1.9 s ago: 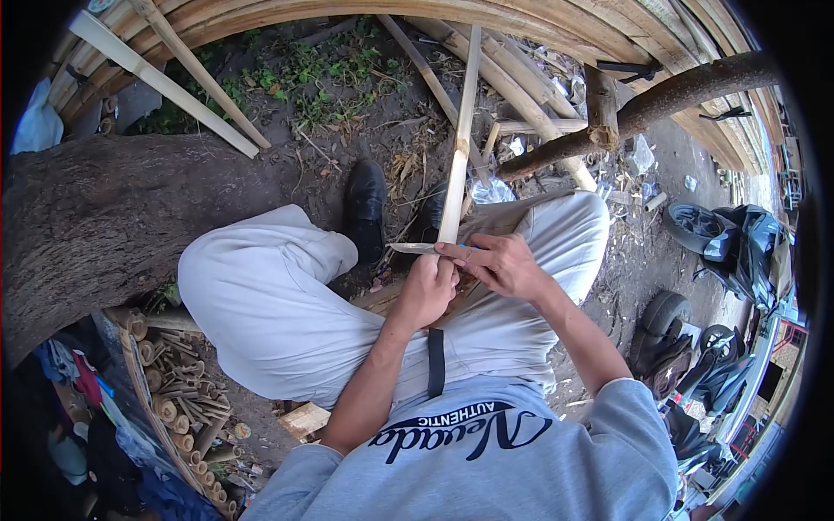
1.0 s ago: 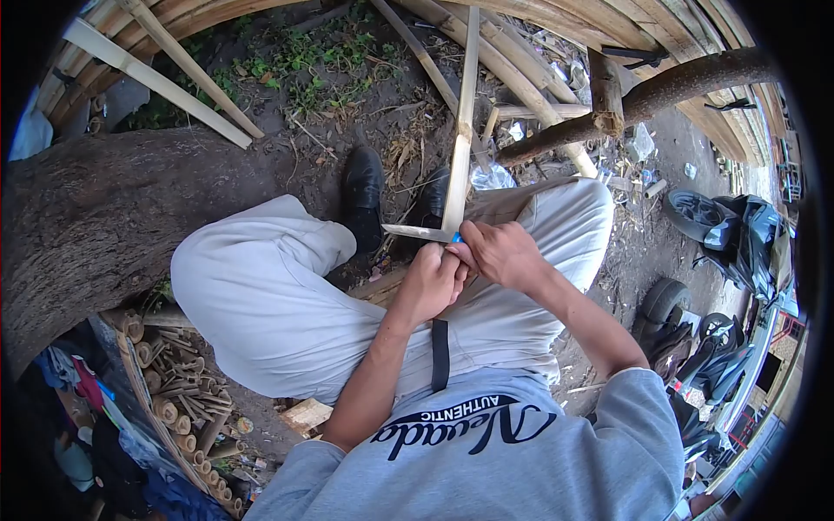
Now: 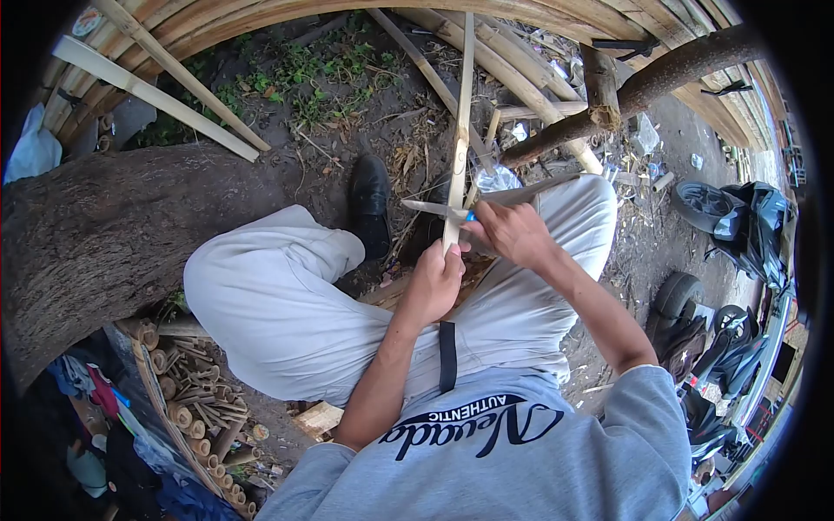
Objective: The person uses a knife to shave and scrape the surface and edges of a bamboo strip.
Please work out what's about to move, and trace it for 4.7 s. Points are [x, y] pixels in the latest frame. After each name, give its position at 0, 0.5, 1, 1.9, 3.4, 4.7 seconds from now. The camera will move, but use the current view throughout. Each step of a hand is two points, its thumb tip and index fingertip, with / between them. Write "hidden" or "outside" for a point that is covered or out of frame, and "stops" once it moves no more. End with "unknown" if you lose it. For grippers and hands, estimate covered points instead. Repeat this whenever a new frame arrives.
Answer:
long pale bamboo strip: [463, 138] [460, 140] [468, 138] [464, 139] [462, 155] [461, 151]
knife with blue handle: [451, 212] [467, 153] [471, 149] [460, 149] [449, 176] [453, 167]
left hand: [454, 245]/[465, 252] [454, 244]/[464, 251] [462, 246]/[466, 251] [457, 248]/[465, 260] [423, 189]/[468, 222] [436, 196]/[449, 234]
right hand: [466, 224]/[489, 217] [480, 172]/[501, 164] [481, 163]/[502, 158] [472, 163]/[490, 154] [465, 176]/[462, 202] [459, 178]/[480, 179]

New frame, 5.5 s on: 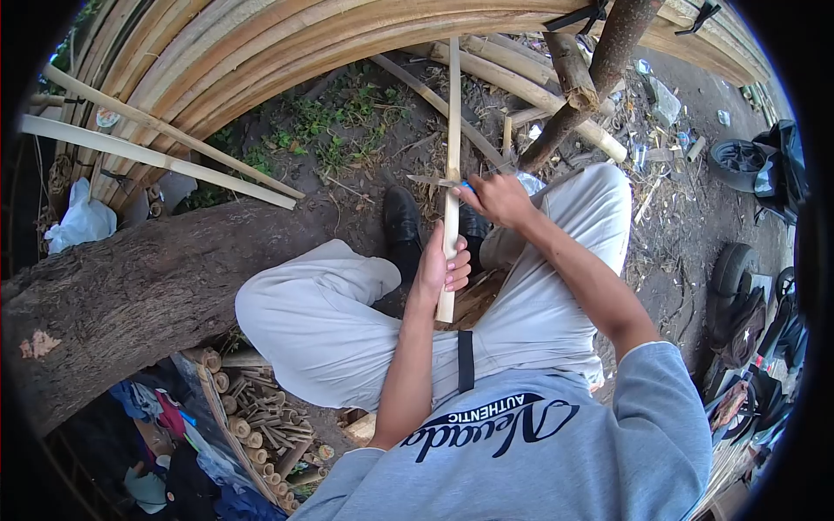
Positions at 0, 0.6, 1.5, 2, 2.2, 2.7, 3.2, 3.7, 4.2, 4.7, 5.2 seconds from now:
knife with blue handle: [451, 184] [476, 145] [476, 144] [455, 191] [447, 214] [445, 217] [445, 200] [445, 238] [435, 288] [439, 268] [446, 187]
right hand: [458, 189]/[479, 190] [484, 154]/[504, 161] [487, 152]/[503, 171] [461, 197]/[482, 195] [456, 221]/[476, 216] [456, 214]/[475, 218] [460, 203]/[472, 212] [469, 238]/[470, 253] [448, 297]/[469, 280] [452, 272]/[472, 273] [460, 196]/[481, 203]

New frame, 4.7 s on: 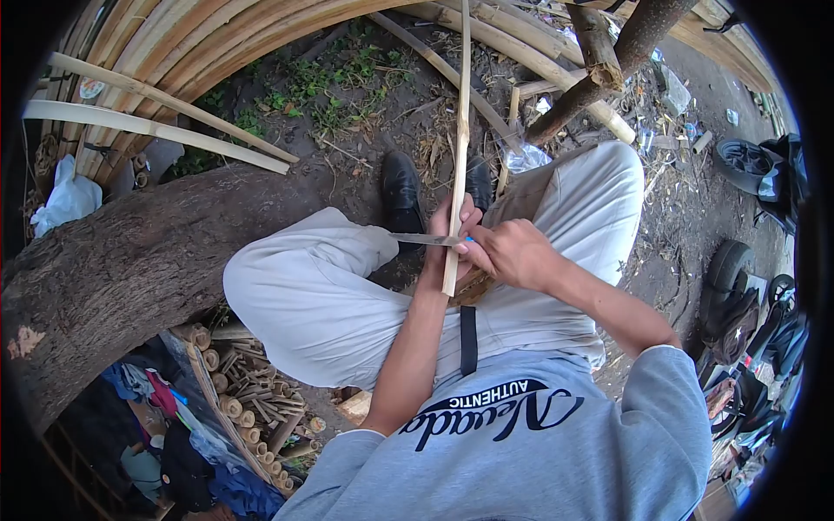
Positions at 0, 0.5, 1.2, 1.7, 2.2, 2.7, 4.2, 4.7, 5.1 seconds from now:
long pale bamboo strip: [463, 138] [456, 131] [467, 126] [461, 127] [457, 122] [462, 128] [456, 123] [461, 126] [454, 122]
knife with blue handle: [447, 241] [456, 153] [459, 224] [451, 231] [462, 179] [442, 217] [501, 146] [483, 134] [494, 117]
left hand: [453, 191]/[460, 219] [450, 190]/[462, 210] [481, 241]/[485, 244] [475, 237]/[477, 261] [471, 221]/[485, 222] [476, 235]/[480, 251] [465, 223]/[479, 224] [473, 230]/[484, 234] [464, 224]/[477, 225]
right hand: [462, 246]/[482, 248] [472, 163]/[492, 172] [470, 229]/[498, 231] [464, 238]/[492, 229] [476, 185]/[504, 189] [451, 226]/[488, 218] [516, 156]/[537, 156] [493, 142]/[516, 138] [503, 124]/[525, 120]

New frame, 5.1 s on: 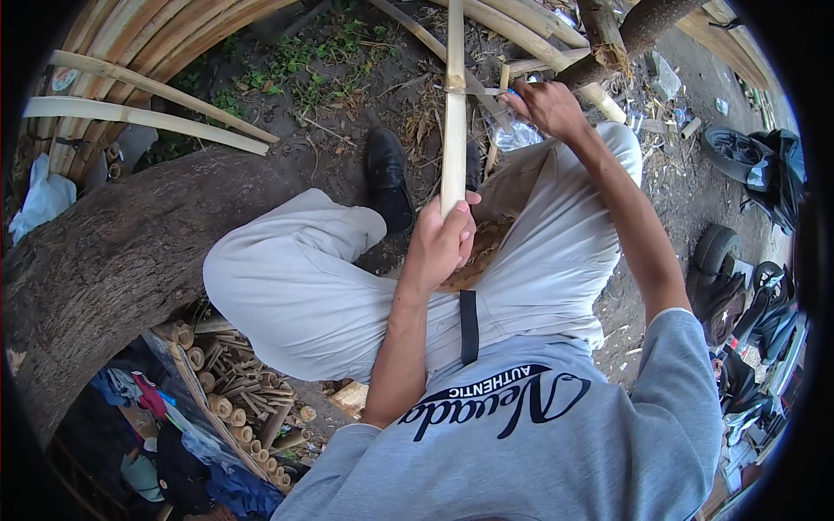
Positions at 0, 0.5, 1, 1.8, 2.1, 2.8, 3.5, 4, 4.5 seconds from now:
knife with blue handle: [493, 91] [481, 93] [463, 138] [468, 124] [460, 114] [449, 174] [467, 158] [443, 199] [447, 198]
left hand: [466, 203]/[478, 204] [470, 212]/[473, 208] [468, 204]/[480, 207] [463, 204]/[477, 204] [460, 201]/[475, 203] [469, 208]/[480, 210] [469, 212]/[484, 207] [471, 202]/[466, 230] [470, 205]/[468, 227]
right hand: [503, 99]/[524, 96] [498, 97]/[525, 97] [472, 143]/[489, 147] [476, 128]/[491, 135] [471, 121]/[492, 124] [469, 181]/[487, 190] [479, 168]/[508, 167] [460, 204]/[487, 205] [461, 206]/[488, 194]

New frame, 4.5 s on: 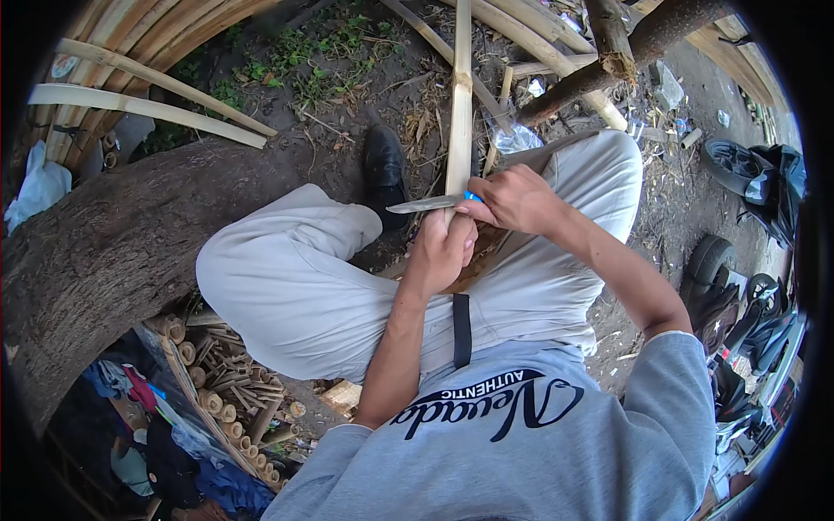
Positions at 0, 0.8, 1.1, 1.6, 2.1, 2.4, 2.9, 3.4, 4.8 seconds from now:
knife with blue handle: [446, 201] [445, 190] [443, 198] [486, 113] [462, 137] [481, 92] [441, 176] [461, 153] [488, 107]
left hand: [469, 209]/[466, 231] [472, 201]/[471, 219] [470, 209]/[475, 221] [463, 203]/[469, 194] [470, 214]/[477, 213] [466, 203]/[471, 196] [464, 204]/[464, 202] [456, 203]/[460, 204] [459, 195]/[478, 197]
right hand: [460, 209]/[488, 199] [464, 189]/[491, 190] [455, 202]/[488, 192] [498, 126]/[524, 129] [470, 146]/[490, 146] [486, 101]/[512, 104] [456, 177]/[484, 188] [470, 162]/[498, 165] [504, 115]/[525, 125]

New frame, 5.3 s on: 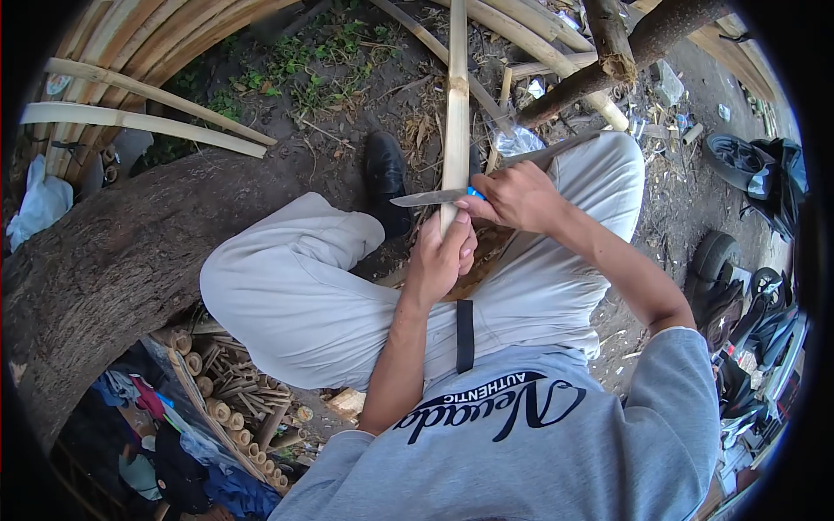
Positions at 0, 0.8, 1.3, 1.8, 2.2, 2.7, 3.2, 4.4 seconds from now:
knife with blue handle: [451, 195] [444, 209] [466, 99] [469, 128] [445, 205] [465, 157] [435, 205] [468, 113]
left hand: [464, 211]/[471, 227] [466, 212]/[465, 237] [464, 211]/[478, 221] [461, 201]/[475, 212] [475, 209]/[472, 238] [464, 214]/[474, 223] [462, 209]/[466, 223] [456, 200]/[473, 210]
right hand: [462, 205]/[490, 196] [458, 213]/[487, 209] [474, 111]/[499, 109] [482, 137]/[500, 158] [459, 210]/[486, 210] [477, 166]/[507, 166] [449, 212]/[481, 209] [480, 119]/[508, 129]

